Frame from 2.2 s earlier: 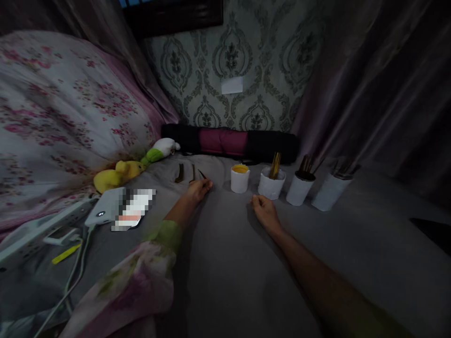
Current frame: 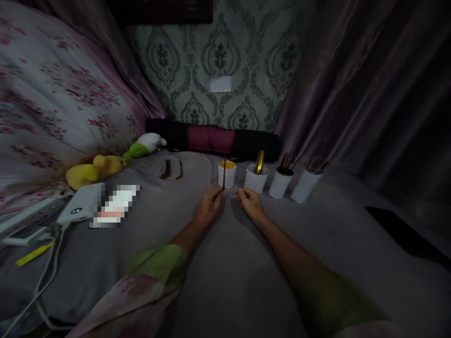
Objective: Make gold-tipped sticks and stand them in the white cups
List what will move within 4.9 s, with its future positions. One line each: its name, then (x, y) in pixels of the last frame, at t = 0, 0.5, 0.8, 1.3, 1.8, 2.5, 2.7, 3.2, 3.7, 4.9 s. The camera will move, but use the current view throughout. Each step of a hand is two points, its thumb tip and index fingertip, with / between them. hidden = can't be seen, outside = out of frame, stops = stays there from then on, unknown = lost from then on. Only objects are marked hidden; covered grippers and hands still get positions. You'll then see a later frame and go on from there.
thin gold-tipped stick: (224, 173) (234, 169) (239, 172) (242, 182) (242, 184) (243, 185) stops
left hand: (224, 193)/(228, 189) (224, 197)/(230, 190) (226, 199)/(232, 192) (226, 201)/(233, 196) (227, 201)/(232, 197) (226, 201)/(231, 199) (226, 200)/(230, 197) (229, 196)/(230, 197) (233, 201)/(236, 201) (226, 205)/(228, 205)

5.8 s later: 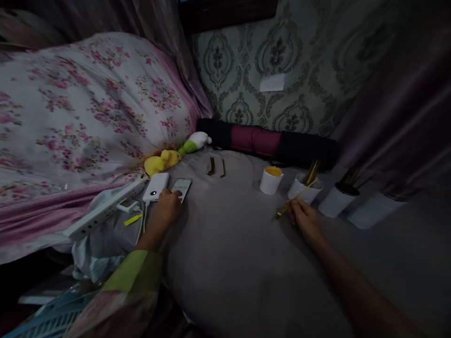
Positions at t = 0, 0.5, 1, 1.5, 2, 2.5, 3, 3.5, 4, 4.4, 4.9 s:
thin gold-tipped stick: (292, 201) (296, 197) (307, 198) (295, 198) (297, 201) (301, 205) (302, 207) (307, 205) (313, 199) (326, 185) (335, 172)
left hand: (180, 201)/(183, 194) (264, 211)/(267, 211) (285, 216)/(287, 214) (286, 218)/(287, 217) (288, 224)/(287, 220) (290, 228)/(288, 224) (291, 229)/(289, 225) (289, 228)/(288, 225) (282, 222)/(285, 222) (276, 220)/(280, 218) (274, 218)/(278, 217)
right hand: (292, 201)/(287, 204) (297, 195)/(290, 199) (309, 195)/(300, 199) (296, 199)/(289, 204) (297, 202)/(291, 209) (308, 194)/(298, 200) (321, 182)/(312, 188) (329, 182)/(320, 189) (343, 174)/(334, 182) (366, 157)/(356, 166) (381, 144)/(366, 151)

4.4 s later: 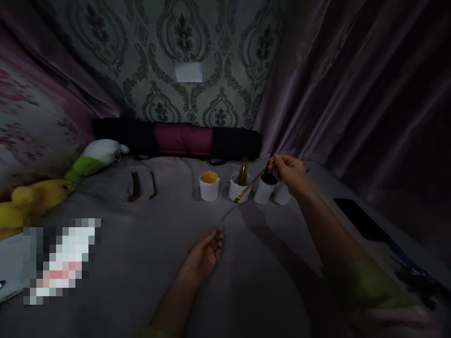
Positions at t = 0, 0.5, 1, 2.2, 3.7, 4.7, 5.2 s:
thin gold-tipped stick: (252, 184) (258, 168) (251, 167) (242, 171) (243, 170) (245, 168) hidden
right hand: (274, 153)/(270, 162) (282, 139)/(274, 145) (267, 143)/(261, 148) (241, 155)/(237, 161) (243, 156)/(240, 155) (250, 152)/(246, 153) (253, 162)/(249, 164)

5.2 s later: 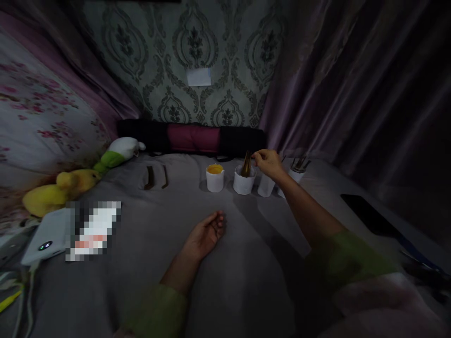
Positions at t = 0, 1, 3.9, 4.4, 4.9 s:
right hand: (255, 154)/(252, 156) (233, 197)/(231, 203) (233, 198)/(233, 206) stops

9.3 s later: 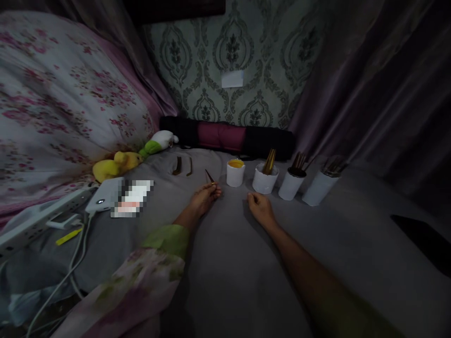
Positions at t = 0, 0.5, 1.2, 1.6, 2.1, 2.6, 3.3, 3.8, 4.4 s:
thin gold-tipped stick: (211, 178) (218, 182) (226, 176) (234, 174) (248, 179) (251, 186) (251, 190) stops
left hand: (217, 187)/(218, 184) (226, 191)/(227, 189) (231, 200)/(235, 195) (232, 204)/(237, 198) (234, 209)/(241, 205) (235, 212)/(242, 209) (232, 209)/(238, 206) (234, 203)/(237, 205) (239, 213)/(242, 209)
right hand: (249, 194)/(247, 202) (250, 194)/(247, 202) (251, 193)/(247, 199) (250, 191)/(246, 197) (249, 190)/(242, 193) (247, 191)/(242, 194) stops

